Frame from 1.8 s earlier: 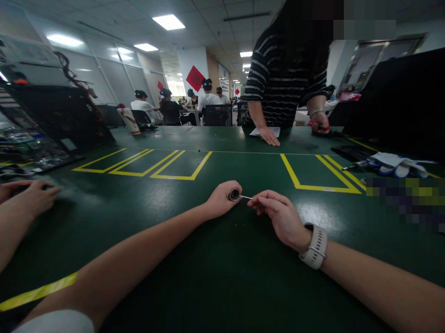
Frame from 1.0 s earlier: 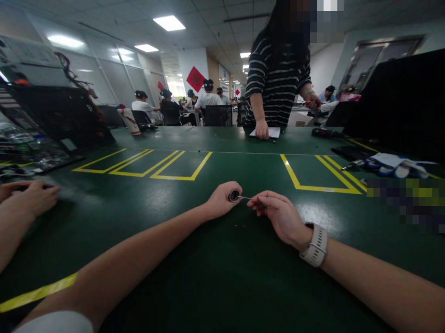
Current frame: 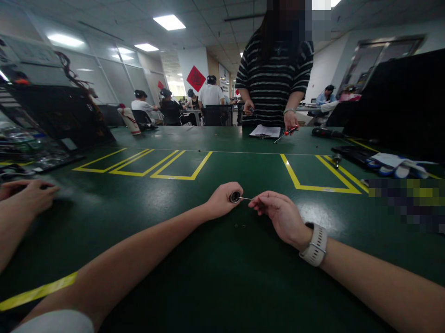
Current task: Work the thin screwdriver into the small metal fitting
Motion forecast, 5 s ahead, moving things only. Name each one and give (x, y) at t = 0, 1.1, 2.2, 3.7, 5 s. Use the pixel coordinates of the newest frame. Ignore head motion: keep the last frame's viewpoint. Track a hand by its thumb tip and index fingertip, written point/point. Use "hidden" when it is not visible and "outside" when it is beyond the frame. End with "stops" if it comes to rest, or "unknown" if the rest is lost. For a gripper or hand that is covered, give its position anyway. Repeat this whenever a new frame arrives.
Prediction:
small cylindrical metal fitting: (235, 197) (234, 195) (235, 195) (235, 195) (230, 216)
thin screwdriver with purple handle: (261, 201) (261, 201) (264, 202) (266, 209) (267, 206)
left hand: (241, 200)/(239, 201) (241, 199)/(238, 199) (242, 198)/(238, 199) (244, 202)/(240, 199) (233, 222)/(242, 207)
right hand: (260, 198)/(256, 203) (262, 198)/(258, 202) (265, 199)/(263, 203) (269, 199)/(275, 207) (259, 198)/(259, 209)

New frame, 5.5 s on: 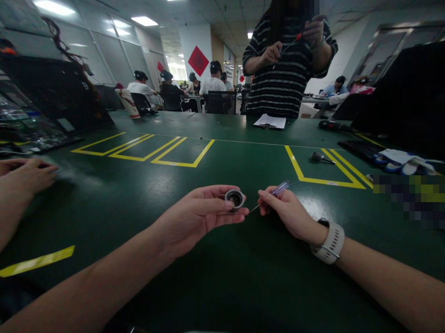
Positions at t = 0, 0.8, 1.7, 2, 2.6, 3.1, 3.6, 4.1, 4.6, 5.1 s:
small cylindrical metal fitting: (234, 199) (237, 207) (232, 215) (233, 216) (234, 217) (234, 217) (235, 218) (233, 206) (230, 192) (232, 197)
thin screwdriver with purple handle: (270, 197) (284, 199) (271, 240) (267, 255) (269, 244) (274, 225) (271, 228) (271, 194) (262, 199) (265, 203)
left hand: (236, 205)/(242, 192) (240, 211)/(244, 198) (240, 213)/(241, 205) (242, 215)/(243, 206) (242, 216)/(243, 207) (242, 215)/(244, 208) (242, 216)/(245, 210) (236, 212)/(238, 196) (232, 197)/(231, 185) (233, 197)/(238, 188)
right hand: (259, 191)/(260, 204) (272, 196)/(268, 209) (250, 239)/(246, 247) (246, 250)/(243, 255) (248, 241)/(245, 248) (253, 223)/(251, 235) (251, 227)/(250, 238) (261, 189)/(261, 198) (251, 197)/(250, 204) (252, 199)/(253, 212)

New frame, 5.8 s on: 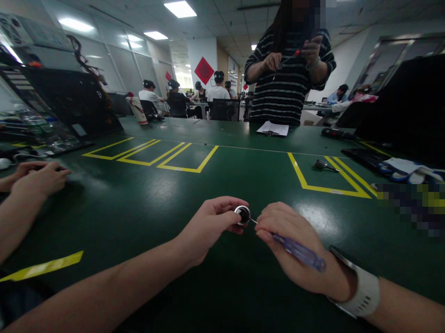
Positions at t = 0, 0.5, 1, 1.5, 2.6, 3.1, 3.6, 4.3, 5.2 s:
small cylindrical metal fitting: (242, 216) (242, 222) (241, 222) (240, 222) (260, 246) (240, 210) (242, 216) (240, 220) (236, 191)
thin screwdriver with purple handle: (280, 240) (274, 258) (271, 267) (277, 266) (271, 211) (303, 199) (278, 246) (274, 259) (285, 195)
left hand: (248, 216)/(252, 208) (249, 222)/(255, 214) (247, 222)/(254, 211) (245, 221)/(252, 214) (271, 272)/(266, 236) (246, 212)/(248, 202) (248, 219)/(252, 208) (245, 219)/(254, 212) (244, 202)/(244, 184)
right hand: (261, 237)/(253, 241) (255, 249)/(249, 254) (253, 254)/(248, 258) (259, 257)/(252, 261) (257, 209)/(261, 224) (297, 193)/(287, 199) (265, 244)/(251, 243) (258, 252)/(247, 251) (272, 192)/(263, 195)

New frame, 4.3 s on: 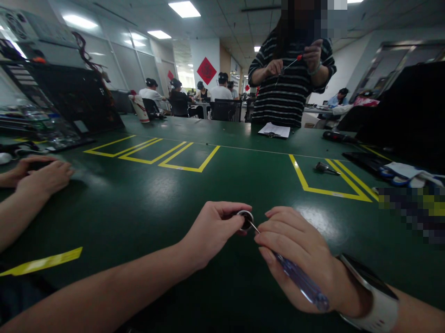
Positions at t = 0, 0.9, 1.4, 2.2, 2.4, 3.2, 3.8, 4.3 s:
small cylindrical metal fitting: (245, 220) (240, 191) (240, 176) (242, 178) (242, 179) (242, 180) (242, 181) (244, 184)
thin screwdriver with purple handle: (280, 259) (290, 196) (270, 179) (269, 187) stops
left hand: (250, 219)/(258, 212) (247, 202)/(247, 184) (248, 183)/(244, 176) (251, 183)/(246, 183) (252, 185)/(247, 183) (252, 185)/(246, 185) (250, 186)/(244, 185) (247, 188)/(246, 188)
right hand: (264, 251)/(253, 251) (278, 193)/(268, 195) (264, 175)/(263, 178) (263, 185)/(260, 185) (264, 184)/(261, 184) (265, 185)/(264, 186) (267, 186)/(268, 189) (258, 188)/(255, 190)

